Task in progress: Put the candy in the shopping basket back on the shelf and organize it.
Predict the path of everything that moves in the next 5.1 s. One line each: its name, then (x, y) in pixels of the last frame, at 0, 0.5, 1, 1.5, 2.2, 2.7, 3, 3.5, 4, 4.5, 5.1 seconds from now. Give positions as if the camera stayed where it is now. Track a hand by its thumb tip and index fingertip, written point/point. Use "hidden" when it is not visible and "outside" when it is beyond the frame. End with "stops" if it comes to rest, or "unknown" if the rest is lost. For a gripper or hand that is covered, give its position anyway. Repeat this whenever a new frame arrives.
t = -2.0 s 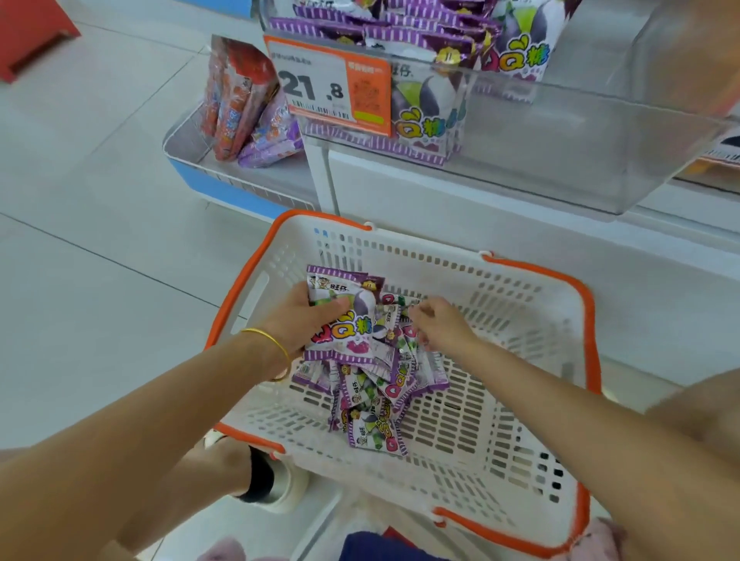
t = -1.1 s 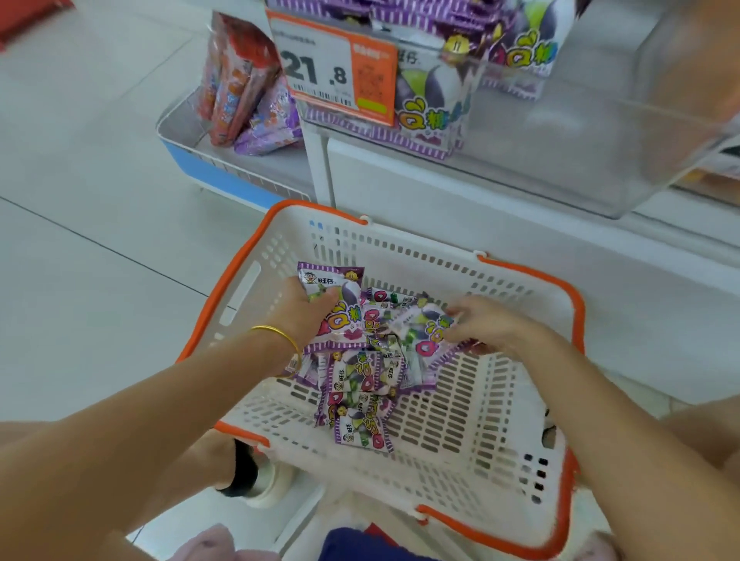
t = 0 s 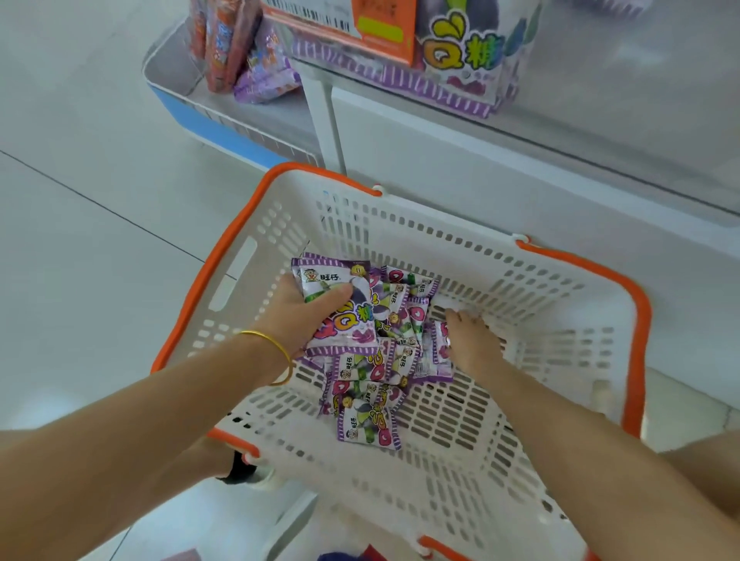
stack of purple QQ candy packets: (339, 307) (353, 288) (378, 260) (400, 284) (520, 203) outside outside (607, 13) stops
purple QQ candy packet: (439, 345) (455, 302) (488, 372) (481, 352) (559, 227) hidden hidden hidden hidden hidden hidden
stack of purple QQ candy packets: hidden hidden hidden hidden hidden hidden hidden hidden hidden (334, 324) (365, 334)
purple QQ candy packet: hidden hidden hidden hidden hidden hidden hidden hidden (377, 297) (381, 300) (439, 323)
left hand: (362, 284)/(323, 280) (367, 268)/(328, 257) (435, 264)/(368, 226) (479, 258)/(410, 232) (523, 79)/outside outside outside outside (314, 293)/(323, 263) (354, 340)/(339, 334) (357, 278)/(355, 282)
right hand: (452, 346)/(450, 314) (447, 282)/(454, 276) (493, 362)/(474, 316) (498, 302)/(494, 255) (446, 310)/(441, 118) outside outside outside (389, 310)/(411, 292) (403, 299)/(408, 303) (446, 282)/(446, 277)

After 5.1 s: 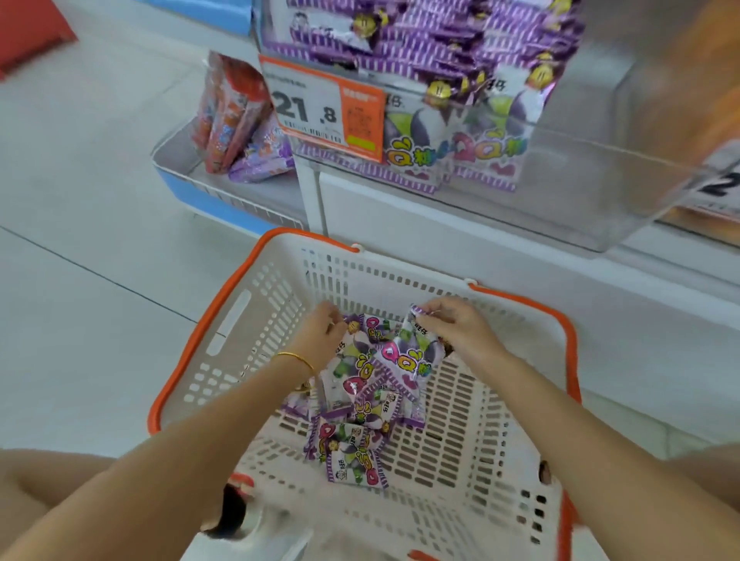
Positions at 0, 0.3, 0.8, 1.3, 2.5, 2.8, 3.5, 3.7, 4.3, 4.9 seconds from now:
stack of purple QQ candy packets: (350, 368) (365, 340) (341, 329) (354, 326) (312, 360) (319, 353) (334, 343) (341, 345) (311, 348) (352, 304)
purple QQ candy packet: (413, 352) (410, 359) (376, 371) (402, 347) hidden hidden hidden hidden hidden hidden
purple QQ candy packet: hidden hidden hidden hidden (386, 331) (377, 328) (362, 347) (351, 347) hidden hidden
purple QQ candy packet: hidden hidden hidden hidden (377, 365) (377, 365) (379, 362) (380, 361) (381, 358) (445, 339)
left hand: (341, 318)/(340, 322) (370, 296)/(362, 306) (341, 289)/(348, 306) (358, 280)/(371, 293) (322, 349)/(315, 340) (331, 342)/(321, 330) (339, 305)/(333, 320) (364, 323)/(340, 325) (320, 333)/(302, 327) (374, 293)/(347, 267)
right hand: (416, 317)/(416, 313) (411, 308)/(415, 310) (381, 310)/(383, 322) (404, 287)/(411, 291) (395, 336)/(412, 336) (383, 336)/(393, 338) (364, 309)/(363, 321) (353, 309)/(355, 313) (378, 359)/(389, 351) (426, 317)/(439, 308)

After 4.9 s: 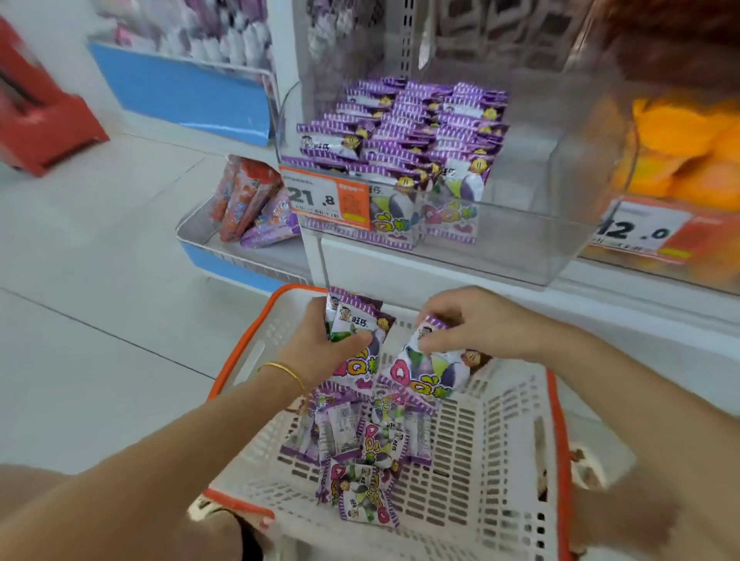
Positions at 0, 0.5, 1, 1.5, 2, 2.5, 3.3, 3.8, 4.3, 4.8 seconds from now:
stack of purple QQ candy packets: (354, 341) (382, 337) (379, 300) (381, 294) (382, 232) (384, 223) (377, 225) (380, 224) stops
purple QQ candy packet: (431, 364) (419, 349) (418, 316) (430, 308) (523, 112) (456, 218) (459, 211) hidden hidden hidden
purple QQ candy packet: hidden hidden hidden hidden hidden hidden (502, 111) (462, 205) (467, 203) (451, 210)
left hand: (371, 330)/(348, 311) (413, 292)/(396, 293) (420, 304)/(388, 264) (383, 240)/(361, 222) (354, 189)/(350, 175) (350, 180)/(353, 208) (362, 180)/(353, 193) (364, 181)/(345, 185) (366, 177)/(363, 194) (365, 174)/(358, 183)
right hand: (413, 345)/(423, 338) (398, 301)/(414, 287) (429, 288)/(421, 249) (434, 287)/(417, 276) (520, 97)/(554, 48) (452, 198)/(479, 175) (514, 99)/(538, 73) (468, 186)/(488, 166) (476, 194)/(487, 193) (451, 197)/(467, 174)

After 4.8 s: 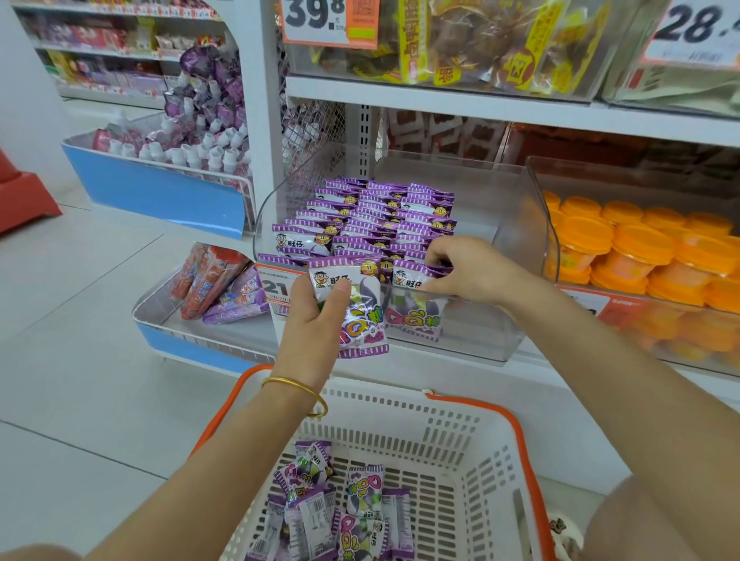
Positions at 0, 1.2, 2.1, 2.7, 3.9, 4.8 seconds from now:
stack of purple QQ candy packets: (351, 307) (355, 306) (438, 244) (481, 215) (476, 228) (476, 228)
purple QQ candy packet: (364, 488) (364, 488) (364, 488) (364, 488) (364, 488) (384, 469)
left hand: (340, 275)/(333, 283) (343, 275)/(337, 279) (412, 172)/(416, 201) (438, 217)/(433, 200) (319, 446)/(326, 433) (329, 479)/(335, 465)
right hand: (415, 287)/(427, 267) (444, 248)/(450, 267) (453, 226)/(461, 215) (504, 189)/(493, 187) (396, 472)/(402, 472) (384, 473)/(388, 463)

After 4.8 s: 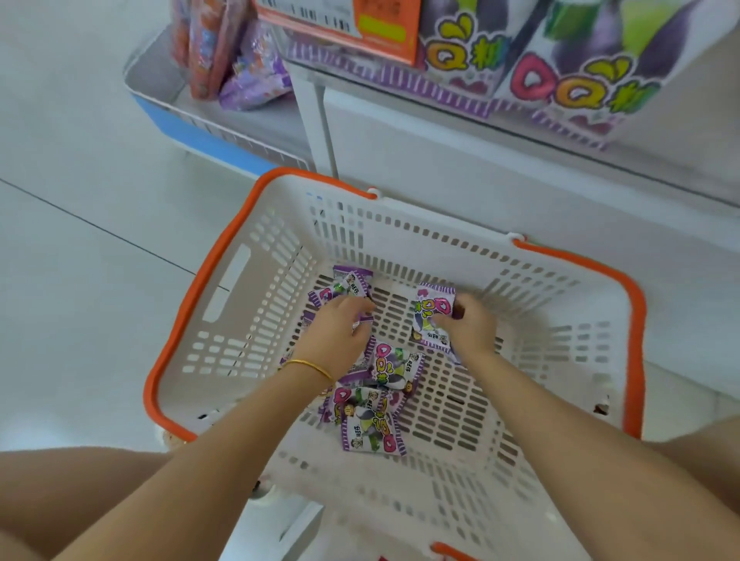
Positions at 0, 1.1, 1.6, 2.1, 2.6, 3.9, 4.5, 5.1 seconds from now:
stack of purple QQ candy packets: (350, 289) (400, 307) (395, 310) (360, 283) (320, 331) (328, 323) (334, 326) (344, 255)
purple QQ candy packet: (434, 317) (546, 499) (433, 406) hidden hidden hidden hidden hidden
purple QQ candy packet: (395, 365) (395, 365) (395, 365) (395, 365) (390, 362) (332, 327) hidden hidden
purple QQ candy packet: (371, 430) (371, 430) (371, 430) (371, 430) (371, 430) (371, 430) (371, 427) (508, 306)
left hand: (365, 318)/(374, 303) (393, 280)/(404, 280) (386, 296)/(393, 249) (367, 264)/(368, 273) (313, 310)/(308, 319) (344, 311)/(317, 301) (342, 315)/(322, 302) (373, 239)/(367, 238)
right hand: (430, 317)/(437, 306) (488, 344)/(446, 259) (415, 339)/(427, 229) (389, 297)/(381, 294) (395, 382)/(417, 349) (379, 330)/(385, 338) (373, 448)/(387, 414) (516, 294)/(520, 260)

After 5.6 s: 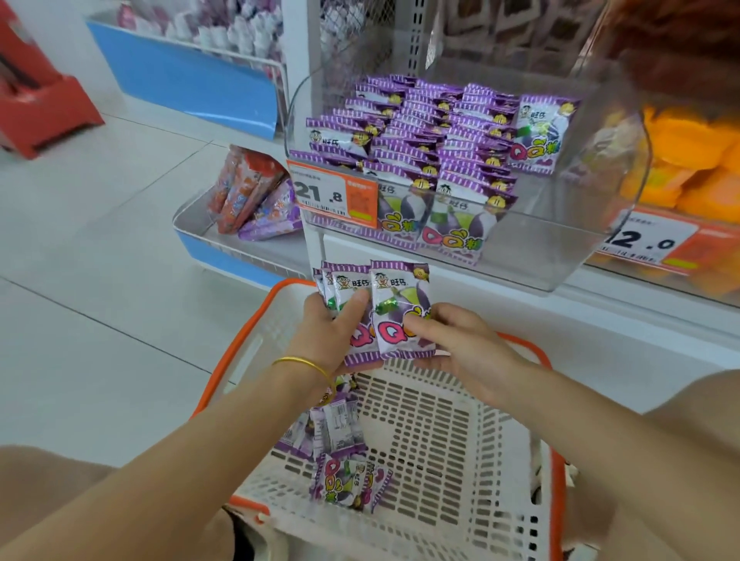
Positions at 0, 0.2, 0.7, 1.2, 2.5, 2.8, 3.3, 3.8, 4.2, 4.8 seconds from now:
stack of purple QQ candy packets: (350, 315) (356, 310) (393, 302) (442, 296) (534, 157) (534, 161) (524, 171) (545, 158) hidden hidden
left hand: (376, 281)/(353, 301) (374, 274)/(355, 289) (406, 306)/(379, 265) (457, 313)/(436, 227) (502, 152)/(496, 124) (502, 151)/(496, 122) (504, 149)/(494, 126) (375, 263)/(379, 253) (298, 366)/(304, 360) (332, 396)/(317, 401)
right hand: (400, 321)/(409, 326) (386, 319)/(385, 296) (408, 332)/(387, 290) (465, 337)/(432, 170) (527, 155)/(532, 105) (520, 168)/(542, 108) (514, 166)/(547, 100) (418, 292)/(418, 287) (360, 381)/(368, 370) (356, 370)/(358, 375)

